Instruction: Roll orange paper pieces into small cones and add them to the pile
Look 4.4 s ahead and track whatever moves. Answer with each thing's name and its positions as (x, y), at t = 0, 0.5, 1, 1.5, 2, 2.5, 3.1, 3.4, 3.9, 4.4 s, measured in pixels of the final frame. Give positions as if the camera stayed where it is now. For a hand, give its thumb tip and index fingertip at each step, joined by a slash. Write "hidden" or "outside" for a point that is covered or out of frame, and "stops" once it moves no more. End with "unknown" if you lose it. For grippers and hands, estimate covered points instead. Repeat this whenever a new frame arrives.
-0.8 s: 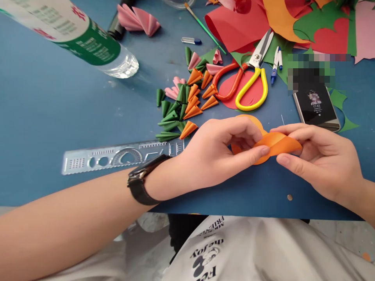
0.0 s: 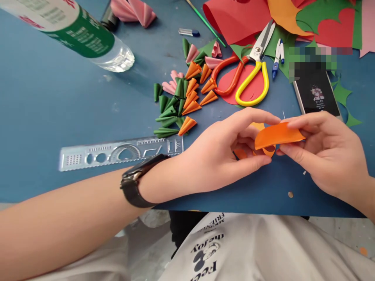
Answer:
orange paper circle: (279, 136) (274, 142) (275, 138) (275, 145) (278, 139) (264, 139) (266, 146) (266, 147) (263, 146) (262, 146)
left hand: (274, 163)/(281, 128) (265, 146)/(271, 144) (271, 158)/(280, 143) (276, 153)/(272, 137) (279, 152)/(268, 136) (280, 153)/(272, 149) (279, 159)/(269, 141) (278, 154)/(271, 143) (277, 149)/(273, 143) (273, 151)/(272, 148)
right hand: (281, 147)/(290, 134) (269, 167)/(269, 155) (283, 154)/(279, 150) (273, 152)/(288, 143) (270, 155)/(283, 128) (273, 155)/(283, 136) (272, 152)/(284, 126) (270, 153)/(281, 130) (266, 155)/(278, 135) (268, 153)/(274, 136)

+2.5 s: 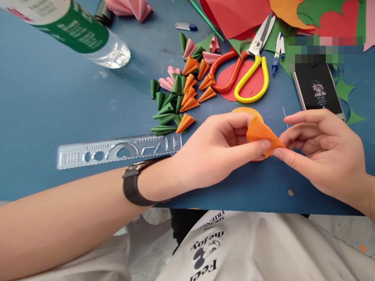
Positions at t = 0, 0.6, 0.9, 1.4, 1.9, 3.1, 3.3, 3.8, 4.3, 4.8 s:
orange paper circle: (264, 137) (266, 144) (265, 145) (263, 143) (262, 144) (261, 145) (262, 145) (261, 146) (262, 147) (259, 137)
left hand: (280, 151)/(272, 146) (278, 157)/(269, 138) (278, 152)/(270, 141) (277, 147)/(273, 141) (273, 149)/(272, 146) (272, 151)/(269, 148) (267, 152)/(270, 149) (270, 153)/(269, 149) (272, 153)/(271, 150) (275, 155)/(272, 120)
right hand: (273, 152)/(283, 133) (272, 150)/(284, 123) (269, 150)/(281, 127) (266, 153)/(278, 132) (267, 151)/(274, 134) (268, 155)/(273, 138) (267, 157)/(272, 141) (265, 160)/(272, 145) (271, 154)/(271, 142) (273, 141)/(274, 131)

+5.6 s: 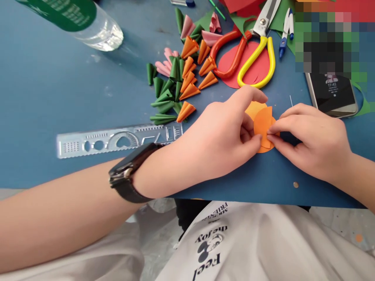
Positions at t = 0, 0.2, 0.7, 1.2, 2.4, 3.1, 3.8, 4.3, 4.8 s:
orange paper circle: (264, 126) (264, 126) (262, 125) (263, 127) (265, 127) (270, 127) (271, 124) (273, 124) (268, 131)
left hand: (259, 136)/(266, 108) (255, 134)/(266, 111) (258, 131)/(265, 115) (257, 137)/(264, 115) (260, 134)/(266, 116) (262, 140)/(270, 132) (273, 158)/(264, 135) (258, 143)/(267, 117) (253, 133)/(258, 136)
right hand: (271, 130)/(268, 139) (274, 133)/(276, 152) (276, 142)/(277, 154) (282, 132)/(272, 131) (277, 129)/(277, 137) (281, 143)/(279, 150) (280, 128)/(276, 130) (275, 130)/(271, 114) (284, 125)/(279, 132)

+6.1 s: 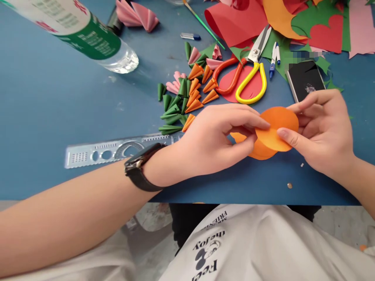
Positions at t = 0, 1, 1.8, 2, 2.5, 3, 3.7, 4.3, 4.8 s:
orange paper circle: (277, 129) (269, 124) (272, 127) (272, 128) (276, 136) (260, 122) (262, 144) (260, 148) (259, 148)
left hand: (254, 136)/(272, 136) (266, 130)/(258, 134) (276, 136)/(257, 127) (270, 141)/(268, 115) (267, 152)/(275, 128) (278, 140)/(262, 128) (273, 153)/(273, 143) (273, 153)/(263, 161) (272, 153)/(265, 162)
right hand: (275, 133)/(299, 113) (272, 138)/(278, 137) (270, 131)/(274, 128) (273, 130)/(277, 131) (267, 136)/(281, 107) (269, 141)/(281, 127) (271, 152)/(288, 124) (269, 149)/(285, 130) (264, 156)/(284, 133)

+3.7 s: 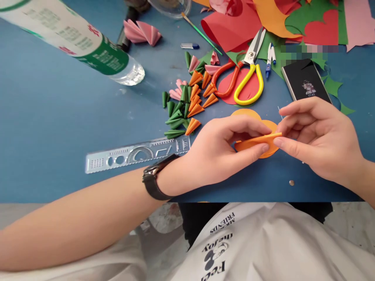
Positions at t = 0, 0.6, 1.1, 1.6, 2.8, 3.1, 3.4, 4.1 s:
orange paper circle: (259, 141) (257, 145) (257, 146) (255, 147) (270, 133) (269, 133) (263, 132) (264, 133)
left hand: (271, 150)/(270, 140) (271, 150)/(262, 158) (271, 150)/(264, 159) (272, 152)/(265, 164) (271, 142)/(259, 111) (268, 136)/(263, 126) (262, 133)/(261, 127) (255, 133)/(257, 138)
right hand: (268, 148)/(283, 120) (266, 146)/(279, 126) (261, 152)/(279, 129) (264, 148)/(276, 127) (262, 146)/(278, 112) (263, 139)/(280, 112) (272, 132)/(275, 137) (269, 137)/(264, 139)

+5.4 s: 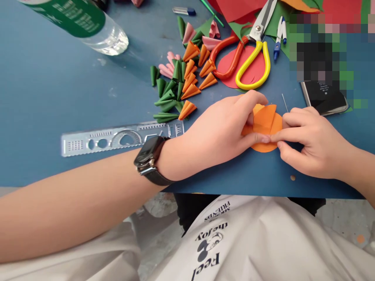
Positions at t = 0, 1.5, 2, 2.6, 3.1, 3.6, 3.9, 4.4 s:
orange paper circle: (265, 123) (272, 124) (279, 124) (274, 120) (273, 121) (271, 113) (269, 115) (274, 104)
left hand: (264, 135)/(266, 113) (265, 136)/(276, 106) (272, 124)/(269, 112) (266, 142)/(280, 113) (268, 133)/(273, 112) (267, 127)/(282, 108) (266, 129)/(265, 117) (266, 113)/(261, 115)
right hand: (279, 141)/(273, 151) (279, 116)/(278, 104) (272, 124)/(280, 107) (284, 108)/(285, 109) (275, 122)/(288, 103) (280, 111)/(285, 102) (282, 112)/(282, 110) (285, 113)/(289, 111)

